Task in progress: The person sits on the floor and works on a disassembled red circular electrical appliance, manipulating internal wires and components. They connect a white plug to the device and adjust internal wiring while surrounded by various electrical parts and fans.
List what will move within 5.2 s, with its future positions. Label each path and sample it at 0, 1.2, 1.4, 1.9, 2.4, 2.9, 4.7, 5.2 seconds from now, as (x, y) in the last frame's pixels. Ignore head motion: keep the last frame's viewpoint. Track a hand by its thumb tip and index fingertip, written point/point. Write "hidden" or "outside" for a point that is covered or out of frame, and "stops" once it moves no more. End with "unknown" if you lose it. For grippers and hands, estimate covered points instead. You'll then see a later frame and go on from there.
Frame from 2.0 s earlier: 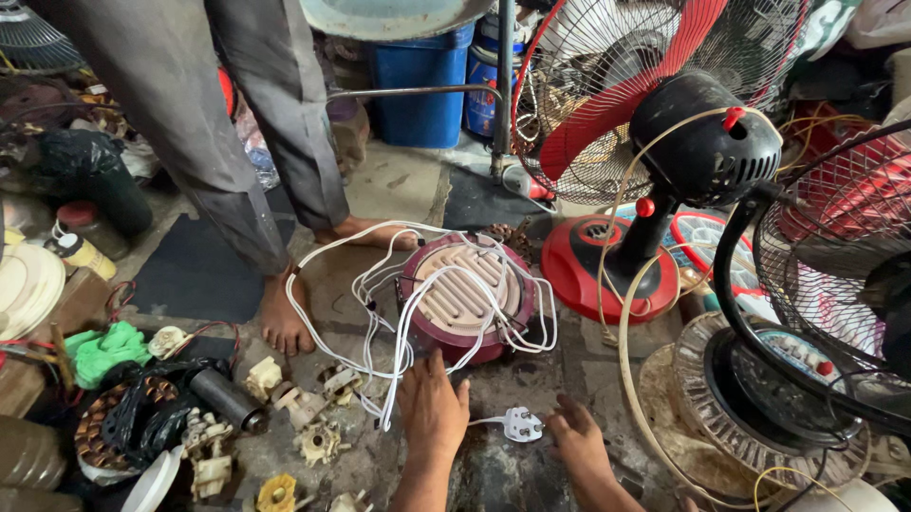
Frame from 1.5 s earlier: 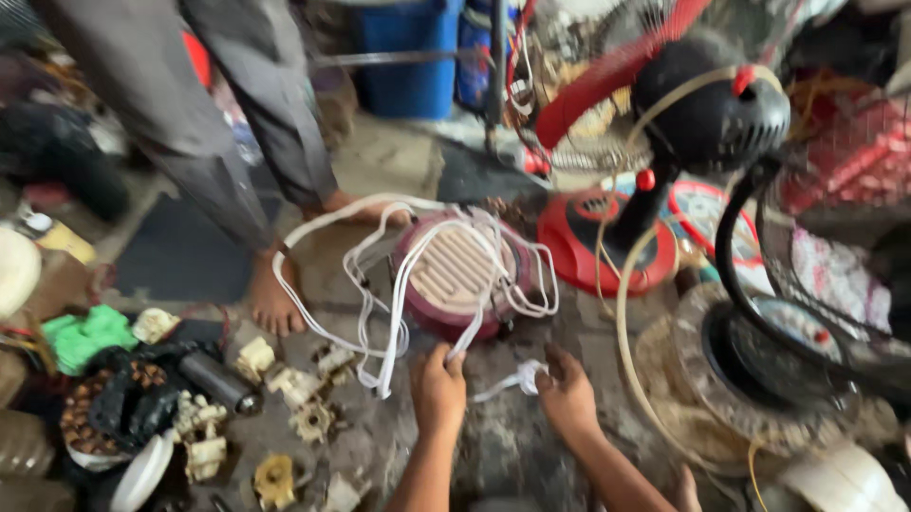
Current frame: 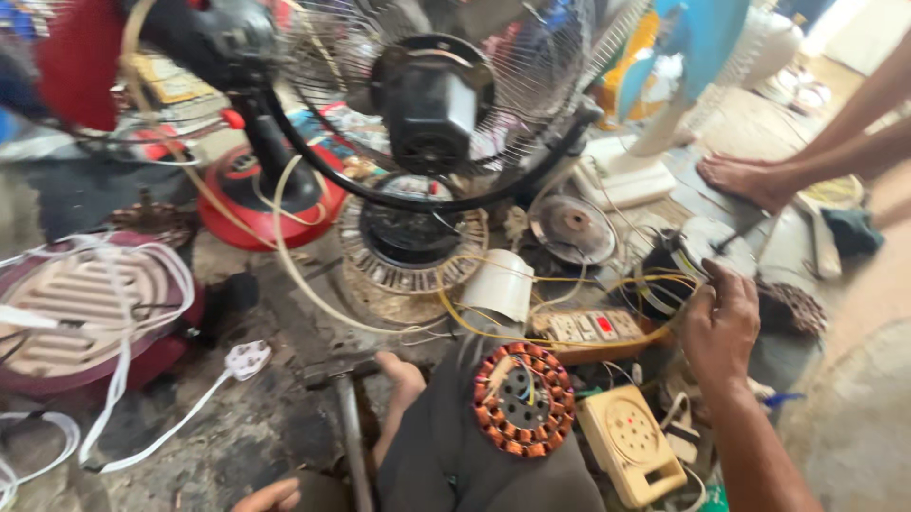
yellow test lead wires: (626, 292) (506, 209) (493, 262) (210, 457) (205, 334) (247, 445) (296, 476) (469, 311)
left hand: (309, 493)/(296, 454) (100, 459)/outside (387, 446)/(222, 245) (139, 484)/(161, 422) outside outside outside/(198, 506) unknown
right hand: (701, 291)/(703, 261) (627, 194)/(641, 188) (579, 263)/(557, 234) (511, 255)/(481, 217) (506, 255)/(479, 181) (241, 492)/(221, 475) (370, 396)/(359, 368) (597, 305)/(600, 295)

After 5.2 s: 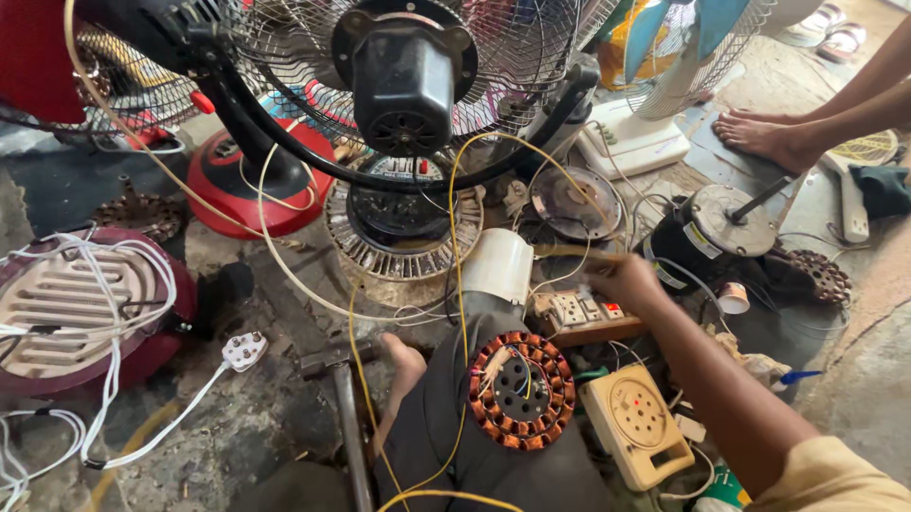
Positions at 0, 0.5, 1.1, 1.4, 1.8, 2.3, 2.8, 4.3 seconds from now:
yellow test lead wires: (455, 284) (435, 308) (252, 441) (293, 505) (303, 472) (302, 468) (303, 468) (362, 370)
right hand: (585, 278)/(588, 267) (576, 304)/(561, 289) (284, 449)/(282, 457) (304, 392)/(304, 402) (319, 387)/(328, 387) (314, 391)/(326, 393) (315, 389)/(327, 388) (368, 380)/(359, 392)

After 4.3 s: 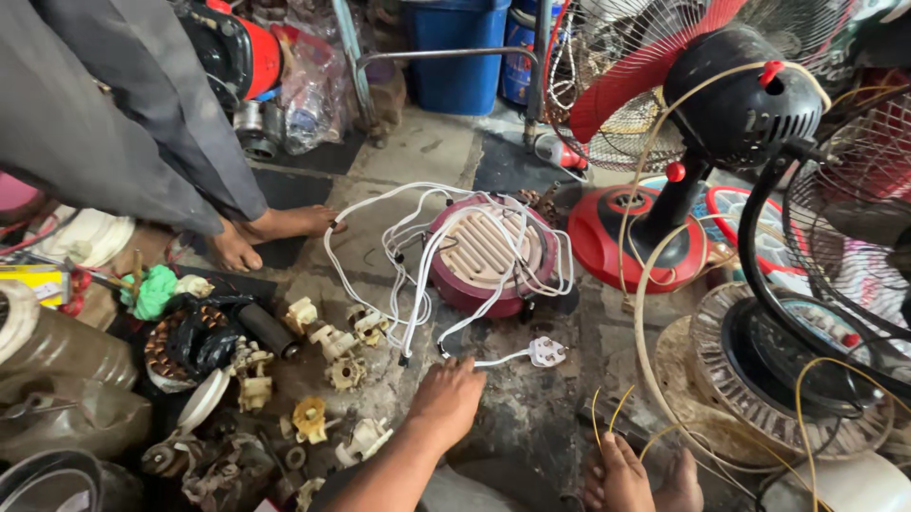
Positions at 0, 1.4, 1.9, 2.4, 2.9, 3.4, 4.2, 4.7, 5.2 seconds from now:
white plug with cord: (547, 351) (566, 356) (563, 353) (559, 371) (559, 366) (561, 359) (566, 361) (553, 374) (537, 357)
yellow test lead wires: (609, 424) (594, 429) (592, 448) (580, 479) (579, 481) (593, 461) (599, 439) (594, 365) (621, 370)
left hand: (477, 400)/(485, 390) (491, 336)/(489, 334) (501, 346)/(505, 333) (531, 355)/(518, 356) (526, 344)/(517, 349) (527, 343)/(513, 346) (536, 360)/(533, 354) (523, 368)/(519, 363) (493, 353)/(496, 353)
right hand: (609, 437)/(592, 437) (582, 351)/(579, 362) (579, 358)/(570, 355) (569, 376)/(570, 362) (575, 367)/(566, 359) (569, 361)/(570, 347) (583, 366)/(575, 359) (565, 374)/(560, 377) (591, 392)/(596, 377)

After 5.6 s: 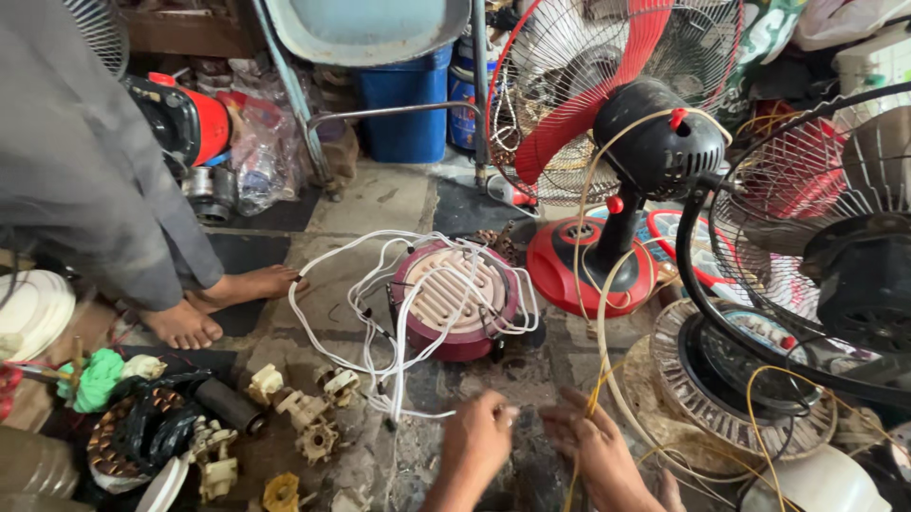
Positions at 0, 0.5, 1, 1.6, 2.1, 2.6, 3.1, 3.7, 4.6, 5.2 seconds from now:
white plug with cord: (510, 414) (487, 410) stops
yellow test lead wires: (592, 402) (533, 383) (521, 463) (515, 399) (518, 390) (478, 340) (443, 274) (454, 267) (468, 270) (469, 271)
left hand: (503, 414)/(498, 413) (531, 422)/(533, 429) (482, 411)/(479, 407) (385, 384)/(388, 384) (402, 372)/(400, 370) (367, 328)/(364, 319) (371, 258)/(373, 251) (401, 236)/(405, 226) (401, 252)/(417, 235) (400, 256)/(417, 236)
right hand: (574, 414)/(563, 394) (526, 407)/(514, 382) (569, 384)/(543, 383) (582, 318)/(574, 319) (579, 311)/(572, 313) (533, 266)/(536, 259) (455, 229)/(450, 221) (444, 235)/(437, 230) (447, 239)/(441, 237) (447, 240)/(441, 237)

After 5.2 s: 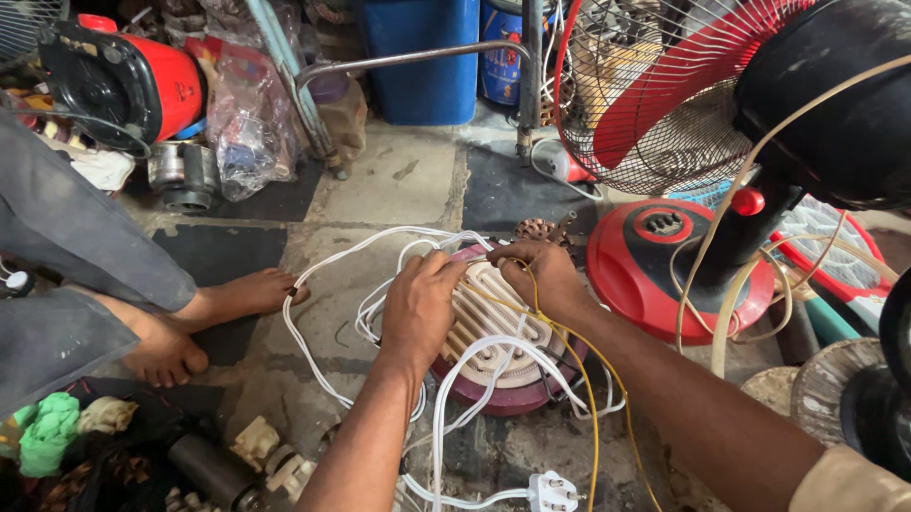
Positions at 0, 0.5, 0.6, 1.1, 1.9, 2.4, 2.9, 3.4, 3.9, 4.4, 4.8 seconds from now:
round red electric coil stove: (498, 331) (498, 331) (498, 331) (498, 331) (498, 331) (498, 331) (498, 331) (498, 331) (513, 335) (516, 346) (531, 408)
white plug with cord: (552, 492) (552, 492) (552, 492) (552, 492) (552, 492) (552, 492) (552, 492) (552, 492) (552, 492) (552, 492) outside
yellow test lead wires: (537, 313) (537, 314) (535, 313) (539, 325) (522, 377) (407, 485) outside outside outside (776, 499) (797, 483)
left hand: (441, 294)/(464, 266) (449, 287)/(468, 266) (448, 285)/(467, 265) (444, 295)/(464, 264) (415, 308)/(430, 278) (375, 502)/(401, 473) outside outside (520, 389)/(518, 390) (510, 401)/(498, 390) (465, 436)/(452, 404)
right hand: (503, 266)/(494, 258) (503, 266)/(493, 259) (503, 266)/(494, 259) (504, 270)/(495, 261) (523, 264)/(512, 244) outside outside outside outside outside outside

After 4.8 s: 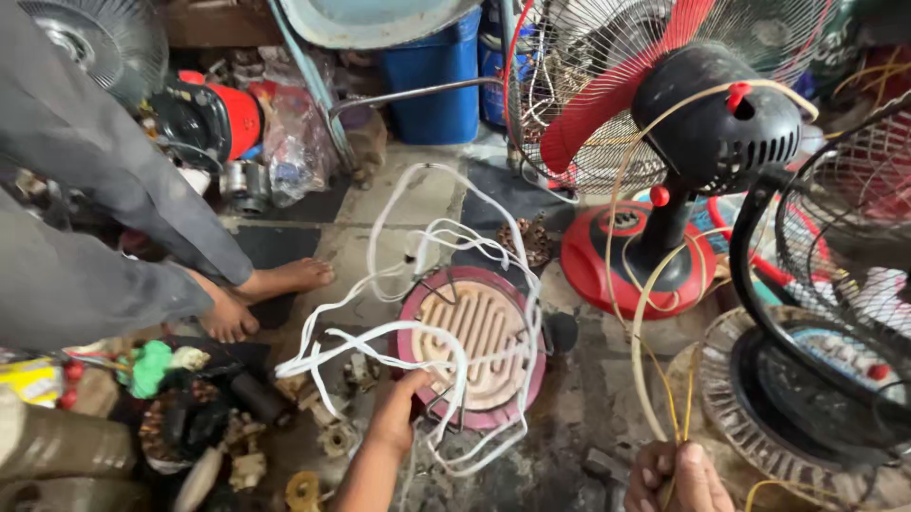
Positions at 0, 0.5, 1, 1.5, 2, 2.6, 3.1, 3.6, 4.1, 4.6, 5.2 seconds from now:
round red electric coil stove: (470, 346) (474, 358) (456, 387) (455, 393) (462, 388) stops
white plug with cord: (441, 428) (341, 417) (303, 484) (299, 489) (399, 480) stops
yellow test lead wires: (682, 424) (748, 455) (799, 480) (813, 491) (549, 473) (447, 463) (498, 443) (531, 441) stops
left hand: (428, 373)/(423, 352) (471, 396)/(467, 344) (427, 448)/(444, 420) (416, 462)/(441, 431) outside outside (400, 353)/(403, 352) (465, 364)/(466, 367) (469, 368)/(469, 370) stops
right hand: (696, 457)/(670, 468) (764, 489)/(732, 498) (823, 506)/outside (851, 506)/outside (563, 476)/outside (447, 485)/(430, 504) (524, 351)/(530, 331) (525, 362)/(525, 356) stops

